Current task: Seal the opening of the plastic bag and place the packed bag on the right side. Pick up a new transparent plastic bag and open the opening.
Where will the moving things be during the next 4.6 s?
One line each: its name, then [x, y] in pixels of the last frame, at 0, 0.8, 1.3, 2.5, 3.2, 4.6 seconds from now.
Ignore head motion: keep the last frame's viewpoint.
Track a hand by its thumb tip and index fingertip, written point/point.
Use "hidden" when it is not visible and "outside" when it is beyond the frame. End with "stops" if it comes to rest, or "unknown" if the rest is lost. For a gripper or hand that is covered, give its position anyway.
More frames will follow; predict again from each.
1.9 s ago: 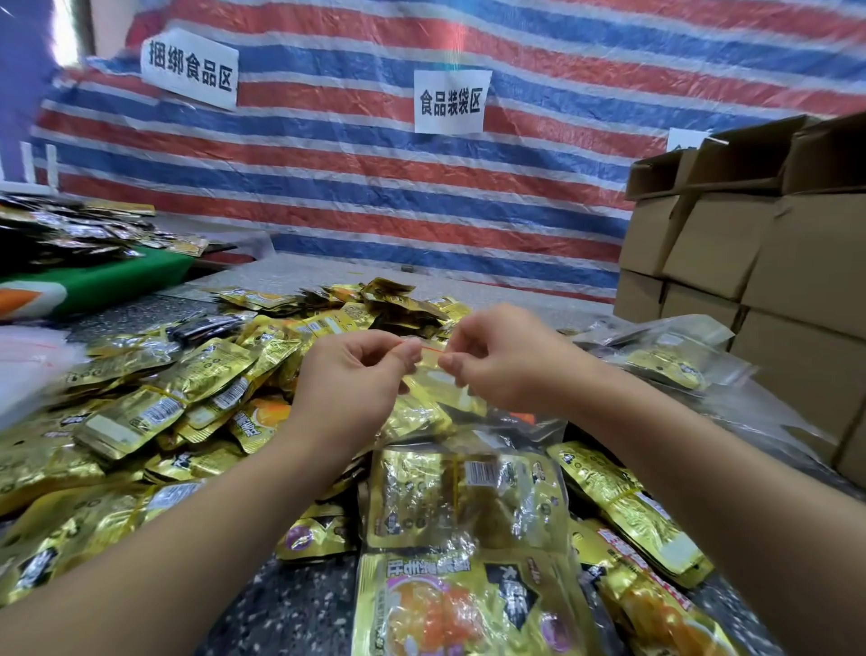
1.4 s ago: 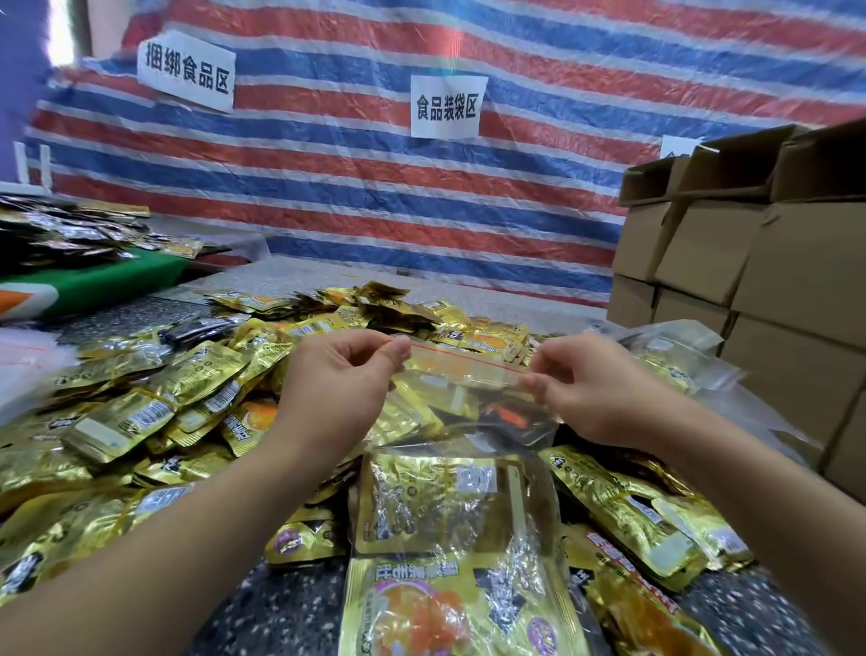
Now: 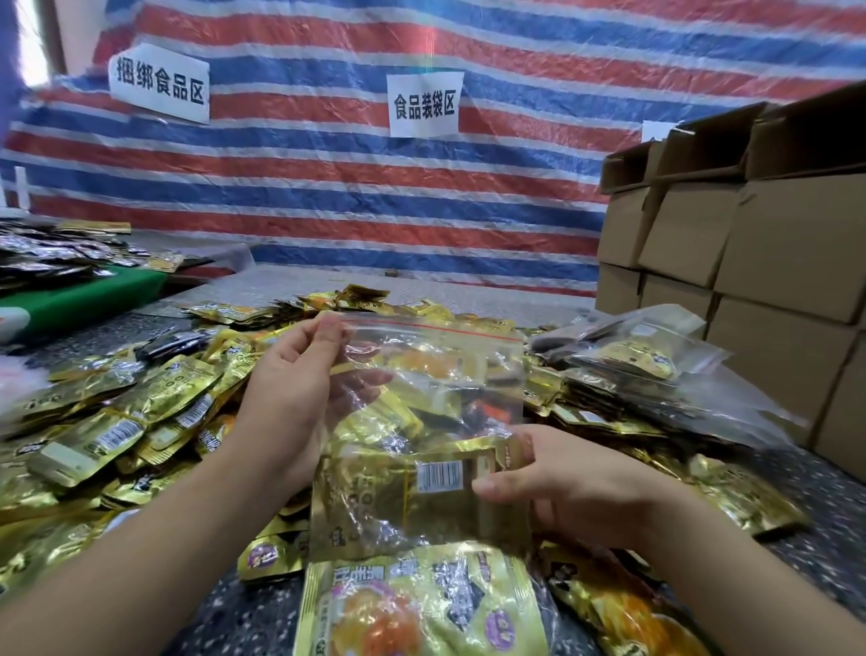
clear zip bag filled with gold packets: [422, 494] [624, 331] [604, 338] stops
left hand: [333, 316]/[357, 328] [334, 328]/[358, 334] [350, 328]/[357, 393] [47, 331]/[11, 343] outside [493, 435]/[525, 413]
right hand: [471, 495]/[441, 472] [601, 341]/[586, 346] [566, 330]/[570, 357] [444, 401]/[439, 435] [436, 404]/[435, 439] [499, 366]/[478, 400]

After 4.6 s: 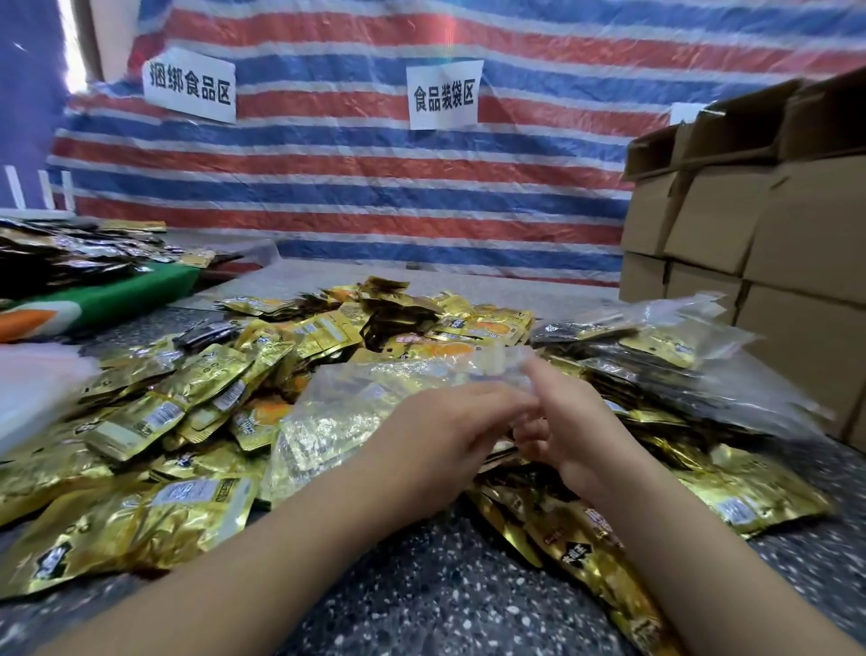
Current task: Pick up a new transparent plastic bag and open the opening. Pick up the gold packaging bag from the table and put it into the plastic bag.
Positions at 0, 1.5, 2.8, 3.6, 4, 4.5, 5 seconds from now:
clear zip bag with red seal line: [379, 413] [556, 395] [552, 416] [527, 428] [485, 460] [491, 499] [491, 499]
left hand: [507, 419]/[539, 399] [506, 402]/[469, 412] [463, 384]/[498, 343] [466, 363]/[440, 401] [394, 323]/[343, 374] [390, 384]/[362, 409] [388, 389]/[380, 409]
right hand: [514, 353]/[494, 387] [475, 378]/[469, 392] [539, 367]/[546, 403] [544, 374]/[552, 386] [498, 402]/[519, 405] [427, 371]/[435, 360] [412, 380]/[440, 374]

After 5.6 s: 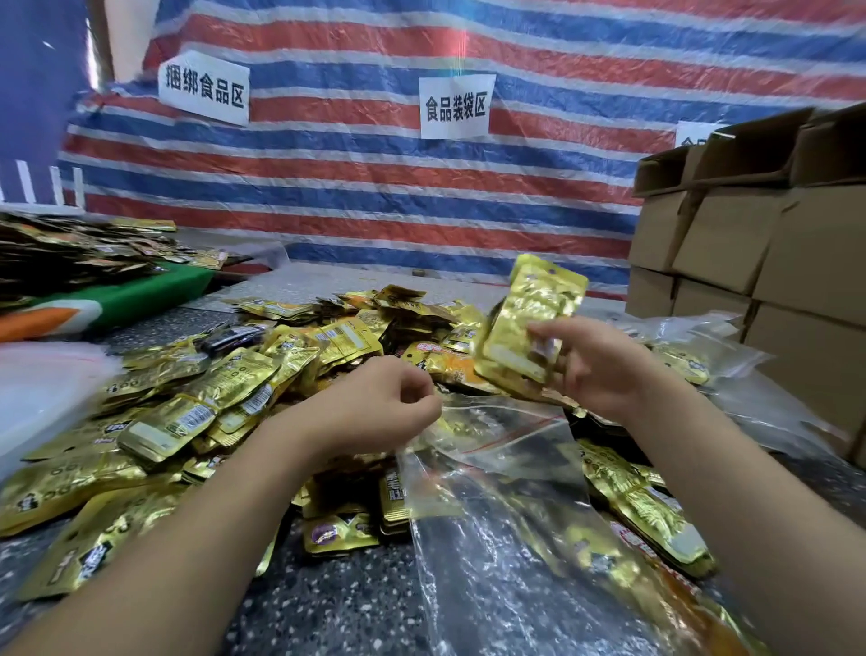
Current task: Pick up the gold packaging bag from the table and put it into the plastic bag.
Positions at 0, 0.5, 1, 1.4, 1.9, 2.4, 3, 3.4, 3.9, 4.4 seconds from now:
clear zip bag with red seal line: [521, 534] [538, 540] [488, 532] [448, 536] [445, 538] [451, 537] [445, 539] [449, 561] [448, 539] [463, 451]
banded bundle of gold packets with barcode: [530, 329] [541, 325] [544, 371] [520, 406] [525, 416] [531, 437] [539, 456] [560, 503] [522, 481] [462, 462]
left hand: [439, 397]/[423, 424] [446, 377]/[421, 414] [465, 354]/[460, 369] [458, 348]/[483, 382] [468, 351]/[478, 386] [472, 365]/[478, 400] [478, 367]/[488, 402] [500, 394]/[506, 431] [480, 367]/[494, 397] [403, 295]/[433, 315]
right hand: [522, 330]/[516, 330] [536, 356]/[536, 326] [548, 379]/[531, 347] [521, 416]/[501, 368] [523, 420]/[499, 351] [533, 441]/[511, 321] [533, 431]/[513, 344] [544, 470]/[501, 391] [502, 434]/[479, 423] [527, 369]/[522, 359]

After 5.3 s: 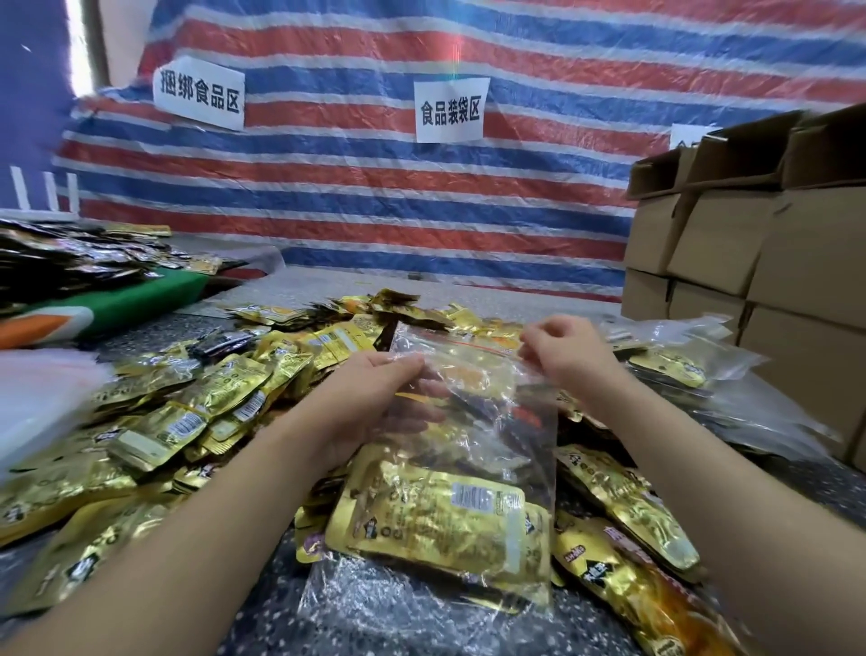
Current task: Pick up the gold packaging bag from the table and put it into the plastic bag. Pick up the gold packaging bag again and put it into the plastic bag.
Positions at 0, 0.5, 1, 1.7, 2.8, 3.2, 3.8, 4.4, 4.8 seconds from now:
clear zip bag with red seal line: [453, 480] [447, 503] [443, 496] [443, 505] [443, 511] [445, 503] [462, 511] [456, 508] [457, 501]
banded bundle of gold packets with barcode: [440, 525] [436, 545] [433, 545] [433, 551] [437, 558] [437, 556] [448, 578] [449, 582] [439, 581]
banded bundle of gold packets with orange picture: hidden hidden [442, 314] [602, 307] [547, 353] [534, 391] [534, 414] [519, 453] [491, 482]
left hand: [423, 359]/[440, 382] [423, 349]/[424, 381] [415, 363]/[422, 384] [457, 371]/[451, 387] [465, 365]/[483, 396] [455, 347]/[481, 375] [466, 353]/[490, 388] [464, 348]/[473, 401] [444, 333]/[470, 370]
right hand: [526, 329]/[518, 344] [463, 370]/[455, 364] [452, 334]/[457, 337] [633, 299]/[593, 289] [538, 357]/[528, 331] [516, 387]/[510, 367] [521, 373]/[517, 351] [489, 394]/[492, 399] [498, 380]/[513, 401]

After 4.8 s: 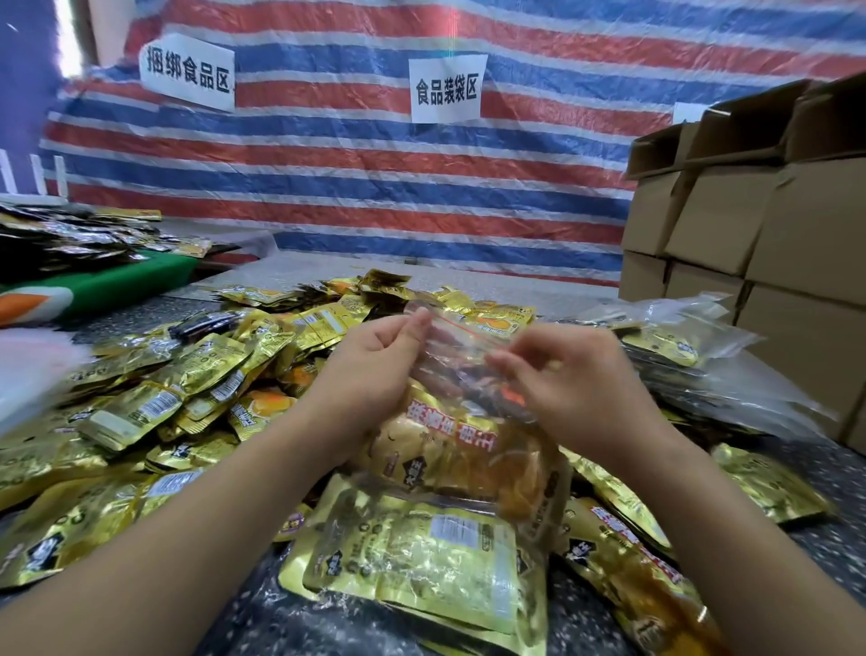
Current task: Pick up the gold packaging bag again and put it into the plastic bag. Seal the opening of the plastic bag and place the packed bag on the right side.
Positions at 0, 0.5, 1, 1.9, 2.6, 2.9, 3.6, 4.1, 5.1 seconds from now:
clear zip bag with red seal line: [440, 480] [474, 452] [456, 479] [458, 500] [460, 503] [462, 498] [463, 501] [462, 503] [458, 488]
banded bundle of gold packets with barcode: [419, 561] [462, 547] [446, 567] [450, 567] [450, 569] [449, 561] [453, 569] [448, 571] [447, 550]
banded bundle of gold packets with orange picture: [467, 457] [480, 439] [463, 459] [461, 471] [467, 477] [465, 476] [463, 477] [465, 485] [458, 485]
left hand: [428, 308]/[456, 346] [421, 293]/[459, 327] [400, 321]/[419, 335] [413, 324]/[421, 343] [413, 333]/[423, 351] stops
right hand: [484, 356]/[500, 378] [555, 301]/[561, 333] [528, 358]/[532, 343] [417, 326]/[420, 341] [414, 337]/[419, 348] [415, 338]/[419, 350] [418, 337]/[419, 349] [413, 335]/[416, 350] [411, 340]/[418, 358]

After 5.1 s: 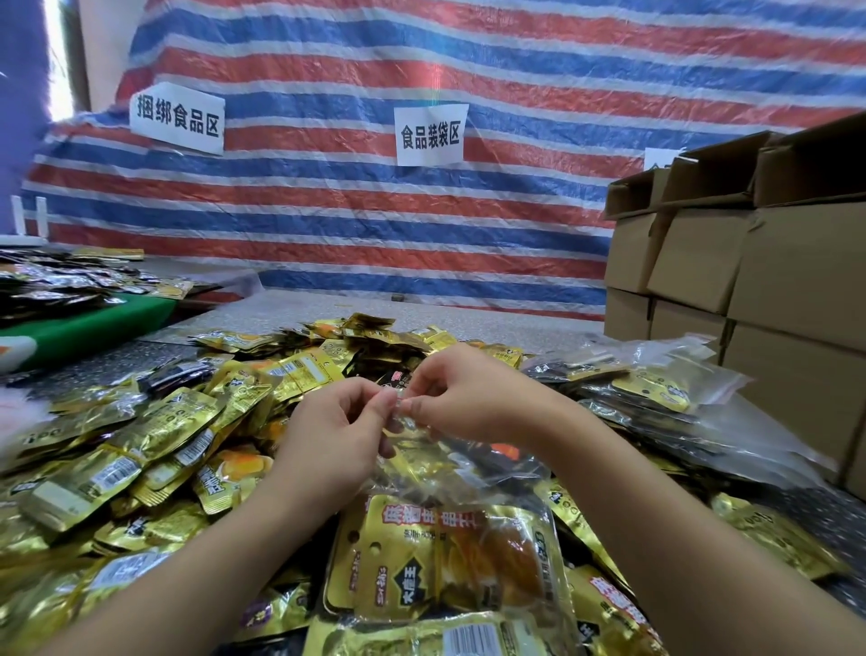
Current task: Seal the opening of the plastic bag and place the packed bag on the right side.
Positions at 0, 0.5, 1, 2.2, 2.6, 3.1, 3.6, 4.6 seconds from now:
clear zip bag with red seal line: [444, 561] [444, 568] [443, 567] [434, 562] [432, 556] [430, 531] [592, 320] [631, 363]
banded bundle of gold packets with barcode: [433, 638] [435, 643] [436, 642] [429, 653] [425, 649] [432, 635] [549, 334] hidden
banded bundle of gold packets with orange picture: [444, 557] [444, 558] [443, 558] [429, 552] [428, 544] [427, 523] [584, 341] [611, 363]
left hand: [388, 387]/[401, 413] [389, 386]/[399, 412] [394, 393]/[405, 413] [373, 376]/[385, 400] [366, 367]/[382, 382] [351, 343]/[367, 359] [331, 342]/[353, 353] [363, 365]/[382, 402]
right hand: [392, 395]/[400, 414] [390, 398]/[401, 414] [391, 400]/[405, 417] [528, 418]/[533, 438] [516, 405]/[512, 426] [477, 484]/[446, 488] [611, 316]/[592, 318] [499, 373]/[504, 416]

